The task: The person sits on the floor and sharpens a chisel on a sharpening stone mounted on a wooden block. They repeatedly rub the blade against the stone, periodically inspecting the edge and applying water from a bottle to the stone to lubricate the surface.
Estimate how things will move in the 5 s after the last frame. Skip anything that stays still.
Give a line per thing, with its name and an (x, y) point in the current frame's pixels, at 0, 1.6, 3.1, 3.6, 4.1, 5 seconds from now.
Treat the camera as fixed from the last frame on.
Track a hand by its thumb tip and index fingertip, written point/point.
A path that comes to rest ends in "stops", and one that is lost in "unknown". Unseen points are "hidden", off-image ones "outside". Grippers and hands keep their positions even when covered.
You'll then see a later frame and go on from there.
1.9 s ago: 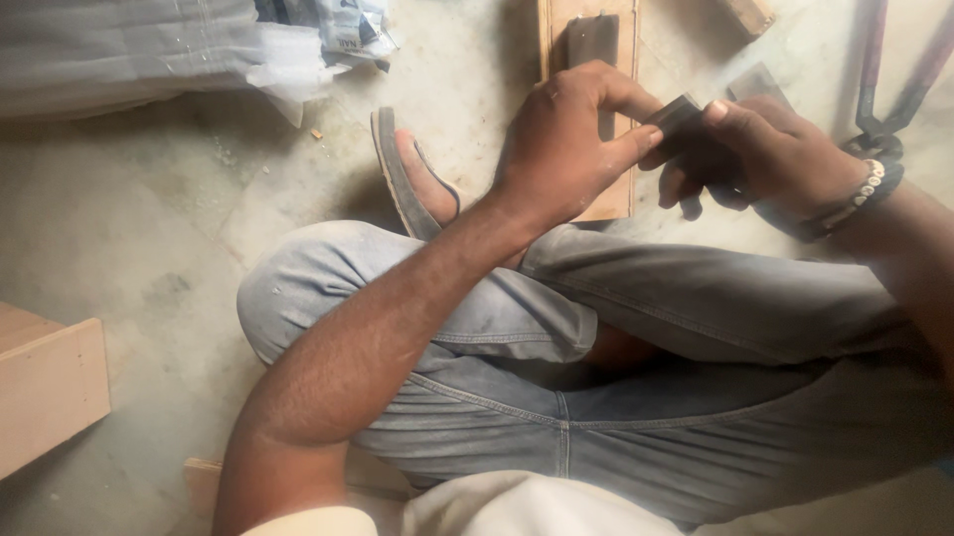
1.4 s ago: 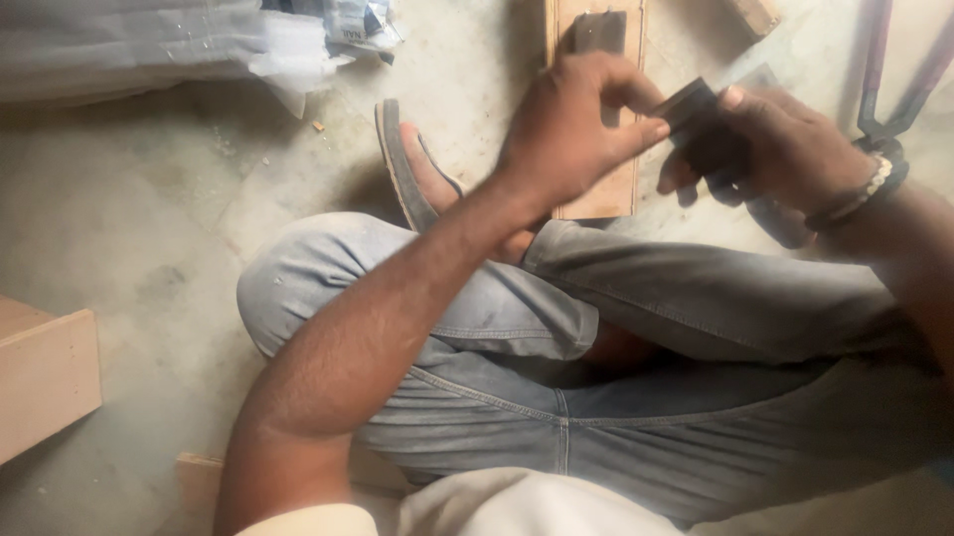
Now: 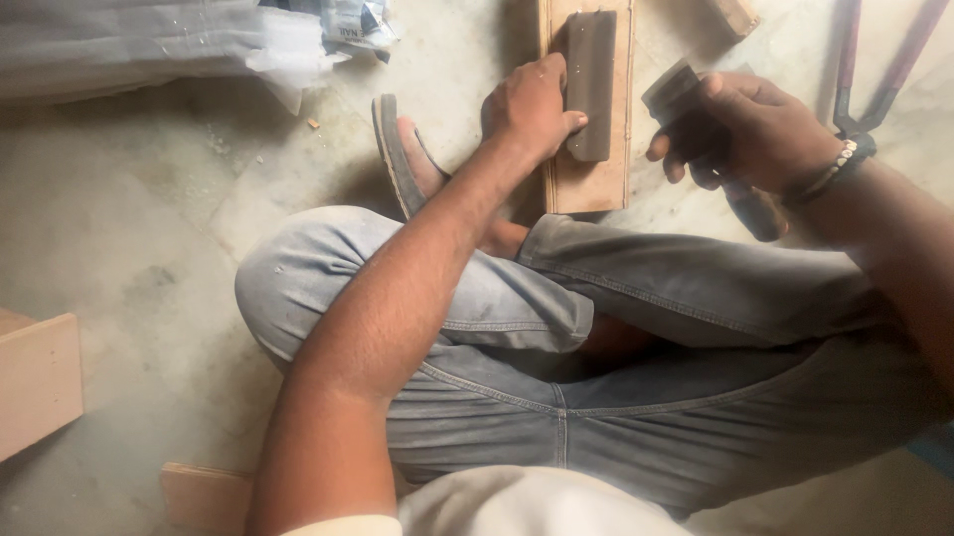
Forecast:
wide chisel with dark handle: (715, 152) (715, 149) hidden (721, 125) (737, 112) (715, 90)
left hand: (585, 118)/(559, 83) (613, 51)/(595, 55) unknown
right hand: (706, 79)/(672, 115) (711, 89)/(669, 120) (611, 100)/(614, 106) (604, 111)/(603, 119) (607, 120)/(605, 127) (609, 94)/(607, 107)

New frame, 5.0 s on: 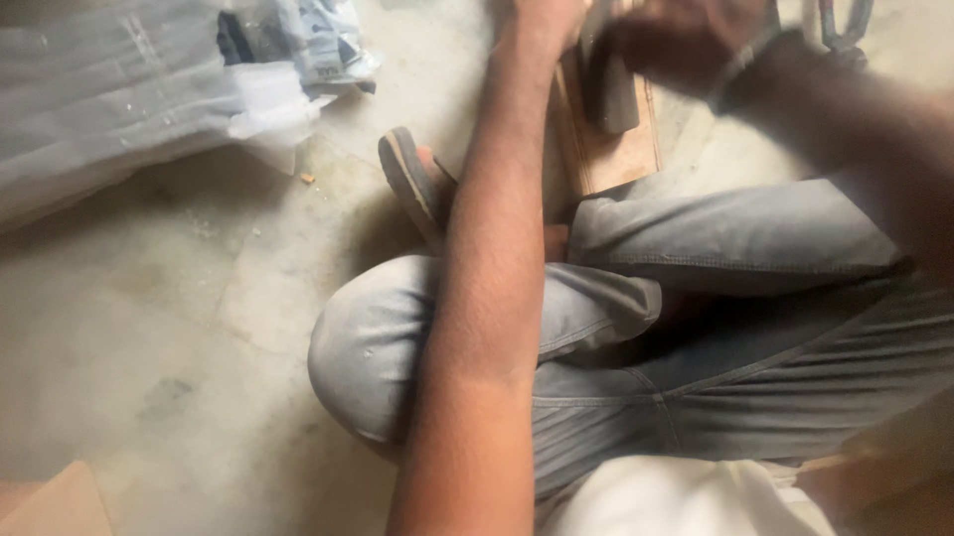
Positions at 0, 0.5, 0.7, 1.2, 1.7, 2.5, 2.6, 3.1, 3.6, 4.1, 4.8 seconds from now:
wide chisel with dark handle: (730, 15) (779, 74) (754, 8) (771, 80) (710, 0) (770, 8) (775, 74) (733, 9) (758, 81) (828, 73) (816, 68)
left hand: (591, 25)/(571, 13) (587, 15)/outside (584, 11)/outside (575, 8)/outside (585, 15)/outside (581, 6)/outside (579, 4)/outside (578, 3)/outside outside (873, 25)/outside outside
right hand: (617, 51)/(614, 65) (635, 93)/(629, 99) (624, 42)/(627, 56) (623, 104)/(624, 95) (617, 46)/(625, 57) (621, 49)/(621, 52) (630, 92)/(637, 84) (621, 55)/(616, 46) (765, 20)/(687, 68) outside/(753, 32) outside/(768, 24)

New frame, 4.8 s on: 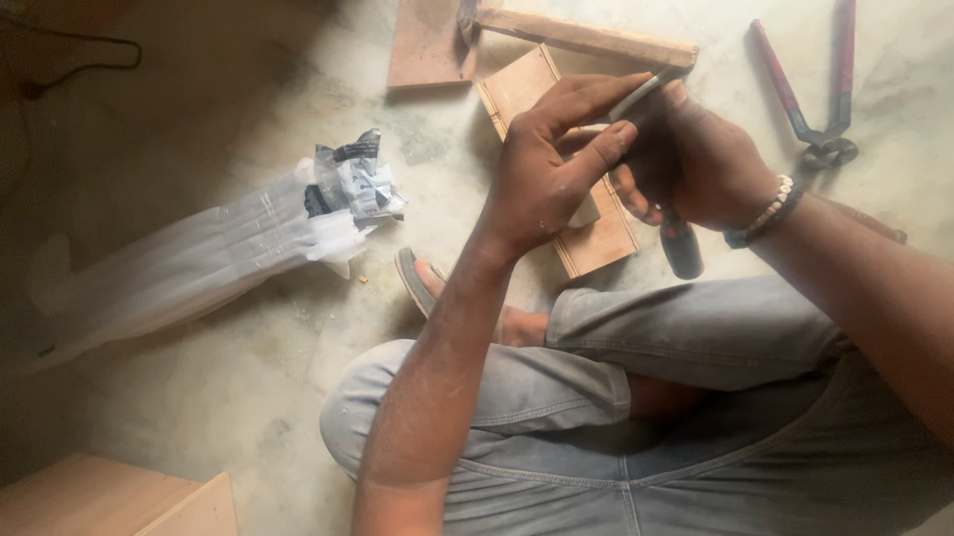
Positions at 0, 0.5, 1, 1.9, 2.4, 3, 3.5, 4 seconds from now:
wide chisel with dark handle: (663, 179) (656, 176) (681, 204) (684, 216) (664, 206) (649, 221) (667, 220) (658, 199)
left hand: (626, 134)/(638, 80) (626, 138)/(642, 93) (614, 179)/(628, 136) (641, 172)/(645, 144) (635, 155)/(645, 127) (614, 152)/(637, 115) (653, 157)/(652, 127) (629, 135)/(627, 76)
right hand: (679, 84)/(626, 143) (672, 102)/(614, 147) (625, 219)/(654, 164) (716, 118)/(632, 165) (704, 125)/(625, 159) (615, 168)/(627, 154) (698, 121)/(620, 147) (693, 100)/(653, 137)

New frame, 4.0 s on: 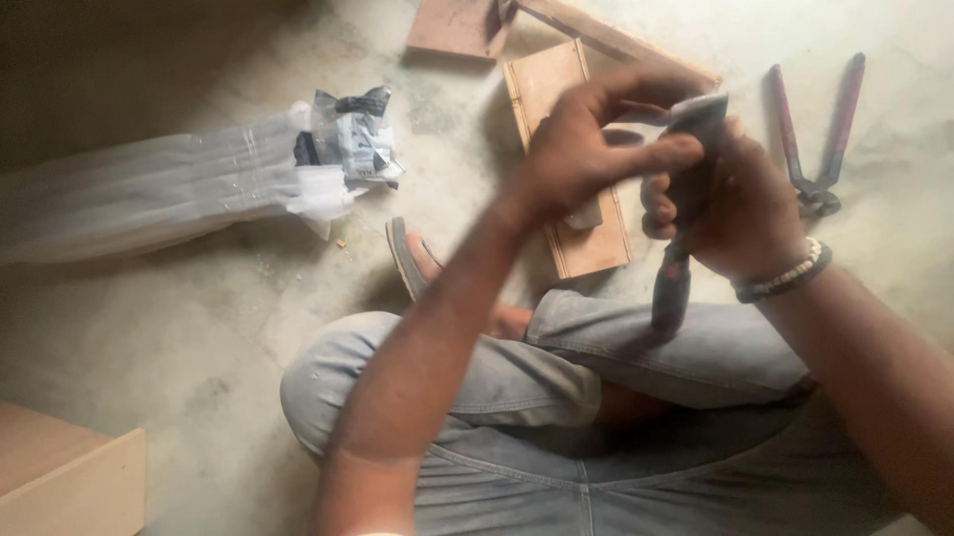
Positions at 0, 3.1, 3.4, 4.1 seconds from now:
wide chisel with dark handle: (684, 213) (717, 187) (726, 163) (700, 149)
right hand: (739, 124)/(690, 152) (589, 191)/(594, 203) (613, 180)/(620, 177) (603, 169)/(599, 173)

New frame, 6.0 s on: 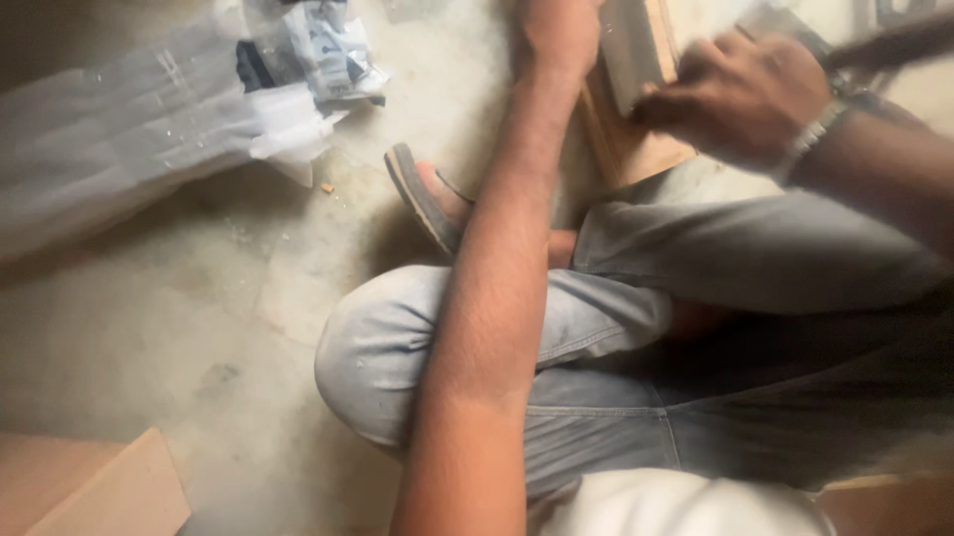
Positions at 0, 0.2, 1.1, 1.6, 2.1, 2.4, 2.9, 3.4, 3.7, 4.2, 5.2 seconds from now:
wide chisel with dark handle: (820, 64) (823, 60) (840, 39) outside (800, 124) (813, 116) (806, 120) (803, 124) (814, 130) (798, 137) (773, 139)
left hand: outside outside outside outside (850, 68)/(809, 12) (861, 57)/(847, 17) (839, 68)/outside (826, 70)/outside (846, 59)/(839, 18) (817, 19)/(778, 38) (813, 62)/(809, 34)
right hand: (659, 97)/(655, 96) (622, 34)/(625, 50) (664, 82)/(669, 82) outside outside/(725, 57) outside/(722, 66) (826, 9)/(714, 75) (839, 17)/(719, 76) (859, 19)/(722, 77) (841, 37)/(714, 94) (812, 18)/(710, 66)

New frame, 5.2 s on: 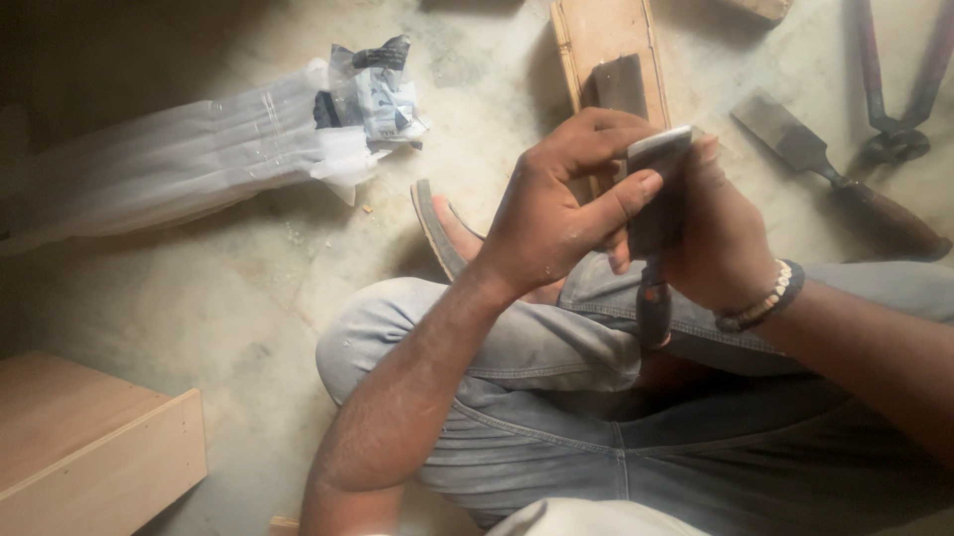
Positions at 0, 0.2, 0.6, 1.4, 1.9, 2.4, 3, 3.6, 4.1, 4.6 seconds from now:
wide chisel with dark handle: (654, 238) (654, 239) (651, 240) (669, 249) (667, 254) (656, 237) (779, 83) (782, 99) (741, 127) (746, 61)
left hand: (650, 182)/(666, 156) (647, 185)/(671, 140) (645, 183)/(670, 146) (612, 176)/(658, 155) (645, 195)/(661, 152) (655, 176)/(638, 161) (622, 145)/(579, 54) (626, 136)/(615, 36) unknown
right hand: (713, 135)/(627, 164) (715, 141)/(620, 164) (708, 136)/(619, 166) (652, 189)/(643, 192) (688, 162)/(639, 208) (728, 129)/(620, 191) (701, 71)/(681, 63) (644, 139)/(644, 134) (614, 132)/(610, 144) (639, 81)/(639, 101)

